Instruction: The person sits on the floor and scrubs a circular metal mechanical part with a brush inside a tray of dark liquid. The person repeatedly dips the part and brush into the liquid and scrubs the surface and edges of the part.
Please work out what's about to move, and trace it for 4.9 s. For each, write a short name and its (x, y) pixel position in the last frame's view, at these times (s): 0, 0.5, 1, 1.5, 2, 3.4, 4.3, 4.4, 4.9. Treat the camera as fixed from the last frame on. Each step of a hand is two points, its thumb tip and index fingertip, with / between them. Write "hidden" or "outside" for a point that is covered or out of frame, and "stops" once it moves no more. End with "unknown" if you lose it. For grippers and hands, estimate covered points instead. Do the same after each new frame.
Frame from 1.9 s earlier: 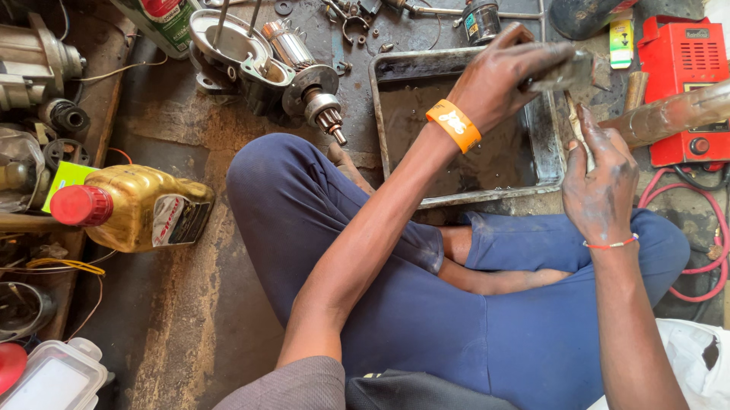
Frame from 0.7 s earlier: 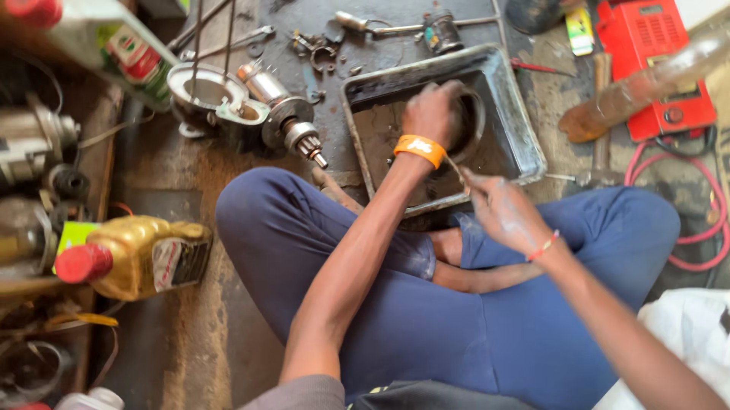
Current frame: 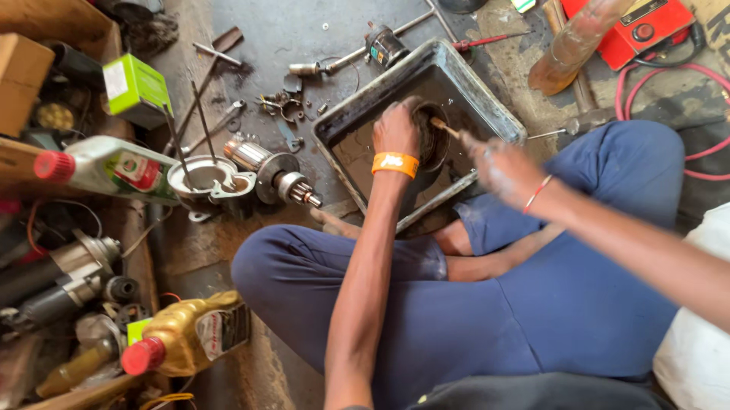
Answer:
round metal end cover: (429, 137) (427, 137) (427, 144) (440, 132) (447, 131) (431, 121) (430, 125) (430, 119) (422, 118)
toothbrush: (453, 133) (448, 143) (453, 151) (467, 155) (470, 157) (446, 165) (449, 163) (443, 163) (438, 161)
left hand: (415, 116)/(420, 103) (407, 118)/(414, 102) (407, 140)/(393, 125) (423, 142)/(421, 119) (422, 153)/(411, 126) (410, 132)/(398, 103) (409, 134)/(394, 104) (407, 132)/(397, 105) (404, 132)/(391, 101)
right hand: (478, 161)/(471, 153) (467, 174)/(456, 162) (472, 160)/(459, 145) (486, 169)/(473, 156) (484, 167)/(469, 154) (463, 175)/(454, 163) (465, 175)/(460, 167) (462, 175)/(453, 161) (457, 178)/(451, 162)

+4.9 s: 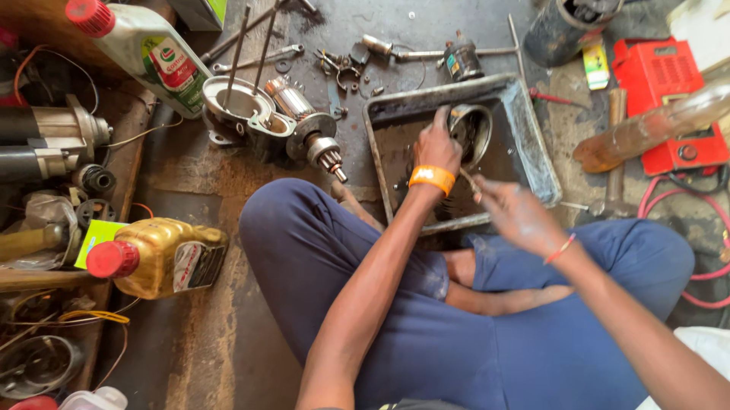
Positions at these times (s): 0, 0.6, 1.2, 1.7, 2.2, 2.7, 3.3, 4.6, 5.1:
round metal end cover: (469, 136) (469, 133) (472, 145) (471, 149) (468, 130) (478, 139) (467, 136) (448, 164) (459, 166)
toothbrush: (470, 181) (476, 174) (472, 190) (463, 196) (501, 173) (507, 165) (481, 179) (528, 156) (526, 149)
left hand: (446, 141)/(446, 107) (446, 138)/(447, 106) (451, 144)/(447, 120) (448, 147)/(453, 126) (451, 142)/(431, 111) (456, 146)/(456, 118) (444, 136)/(443, 106) (436, 141)/(435, 130) (456, 176)/(482, 132)
right hand: (483, 205)/(480, 188) (500, 194)/(498, 182) (478, 203)/(478, 186) (464, 207)/(465, 191) (513, 192)/(510, 180) (521, 186)/(515, 182) (495, 201)/(487, 180) (534, 181)/(532, 160) (533, 176)/(532, 157)

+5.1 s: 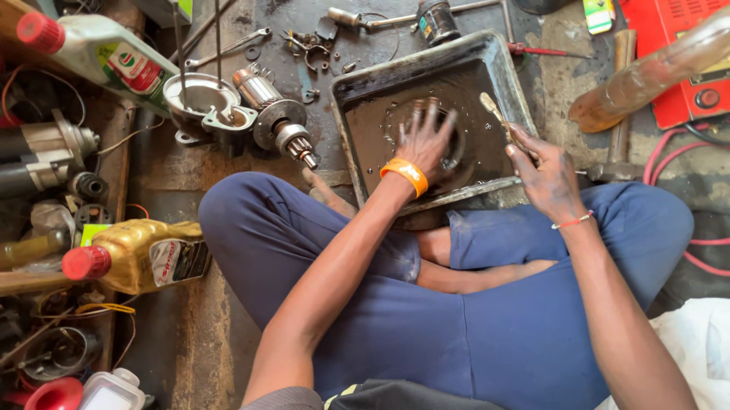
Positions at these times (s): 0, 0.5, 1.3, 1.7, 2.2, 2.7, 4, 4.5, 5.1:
round metal end cover: (439, 141) (432, 106) (432, 104) (436, 114) (438, 125) (434, 152) (433, 121) (425, 125) (433, 120)
toothbrush: (501, 120) (498, 119) (454, 111) (453, 115) (459, 117) (441, 131) (453, 120) (443, 126) (462, 119)
left hand: (438, 152)/(459, 102) (439, 121)/(426, 112) (428, 121)/(426, 89) (430, 130)/(427, 99) (429, 135)/(425, 106) (448, 156)/(429, 137) (422, 136)/(424, 127) (433, 141)/(409, 138) (434, 142)/(422, 131)
right hand: (509, 150)/(510, 127) (509, 154)/(510, 129) (466, 138)/(461, 116) (466, 146)/(464, 126) (460, 144)/(460, 127) (459, 151)/(456, 132) (460, 150)/(457, 130) (460, 152)/(458, 132) (464, 150)/(463, 129)

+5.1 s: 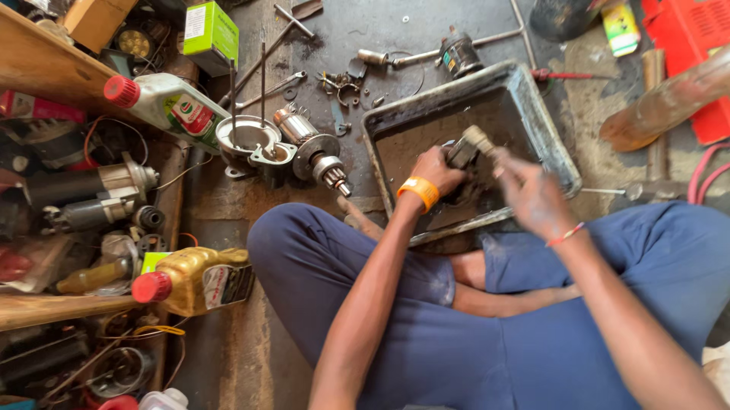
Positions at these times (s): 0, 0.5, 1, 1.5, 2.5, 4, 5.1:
round metal end cover: (462, 153) (465, 148) (460, 151) (455, 161) (453, 157) (442, 158) (449, 160)
toothbrush: (490, 151) (496, 147) (484, 151) (473, 163) (469, 158) (482, 167) (455, 158)
left hand: (464, 173)/(452, 162) (461, 167)/(445, 167) (460, 166)/(442, 164) (468, 182)/(455, 168) (446, 172)/(454, 167) (422, 134)/(414, 155) (436, 138)/(440, 151)
right hand: (494, 181)/(492, 161) (500, 174)/(499, 158) (494, 174)/(494, 158) (490, 181)/(487, 164) (476, 186)/(474, 168) (502, 173)/(496, 159) (468, 179)/(464, 155)

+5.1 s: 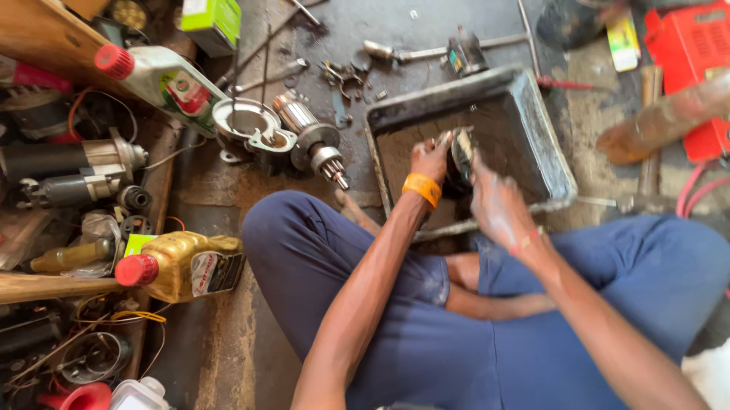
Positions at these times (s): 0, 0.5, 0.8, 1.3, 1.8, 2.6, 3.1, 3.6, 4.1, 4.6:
round metal end cover: (459, 157) (463, 153) (460, 158) (459, 151) (461, 154) (456, 156) (450, 148) stops
toothbrush: (469, 155) (467, 158) (469, 159) (466, 156) (503, 156) (464, 172) (452, 169) (522, 156) (488, 150) (489, 152)
left hand: (448, 133)/(450, 148) (448, 133)/(447, 149) (445, 136)/(447, 149) (441, 132)/(445, 140) (446, 136)/(441, 151) (442, 136)/(429, 153) (438, 136)/(432, 153) (450, 137)/(413, 126) (458, 138)/(454, 149) (451, 139)/(433, 146)
right hand: (481, 177)/(478, 152) (476, 178)/(472, 148) (482, 175)/(478, 149) (481, 177)/(478, 152) (522, 180)/(511, 160) (485, 197)/(481, 179) (480, 198)/(472, 185) (534, 176)/(525, 172) (506, 177)/(499, 159) (500, 189)/(497, 170)

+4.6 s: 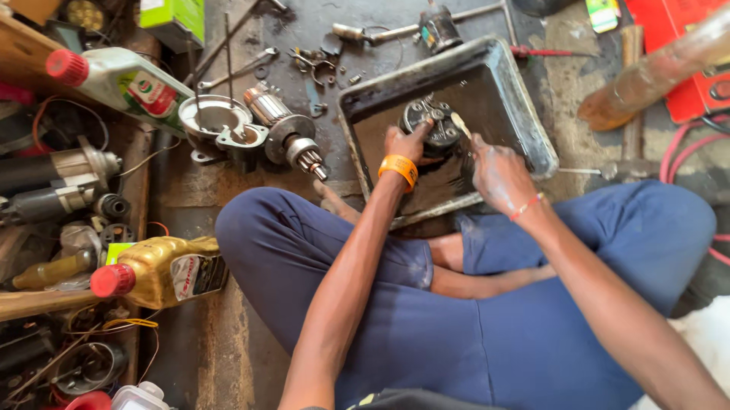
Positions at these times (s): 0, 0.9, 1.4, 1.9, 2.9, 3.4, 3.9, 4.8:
round metal end cover: (431, 124) (430, 129) (444, 143) (434, 144) (445, 125) (450, 112) (453, 111) (448, 133)
toothbrush: (465, 131) (481, 131) (466, 142) (461, 150) (482, 129) (482, 115) (466, 116) (482, 125)
left hand: (428, 120)/(412, 129) (423, 118)/(400, 112) (429, 121)/(420, 114) (417, 116)/(411, 112) (451, 137)/(434, 103) (437, 130)/(422, 111) (433, 133)/(422, 115) (415, 135)/(415, 111)
right hand: (480, 169)/(475, 149) (503, 149)/(497, 135) (483, 160)/(472, 143) (479, 166)/(475, 149) (493, 151)/(492, 131) (496, 148)/(492, 124) (489, 140)/(483, 124) (494, 143)/(492, 128)

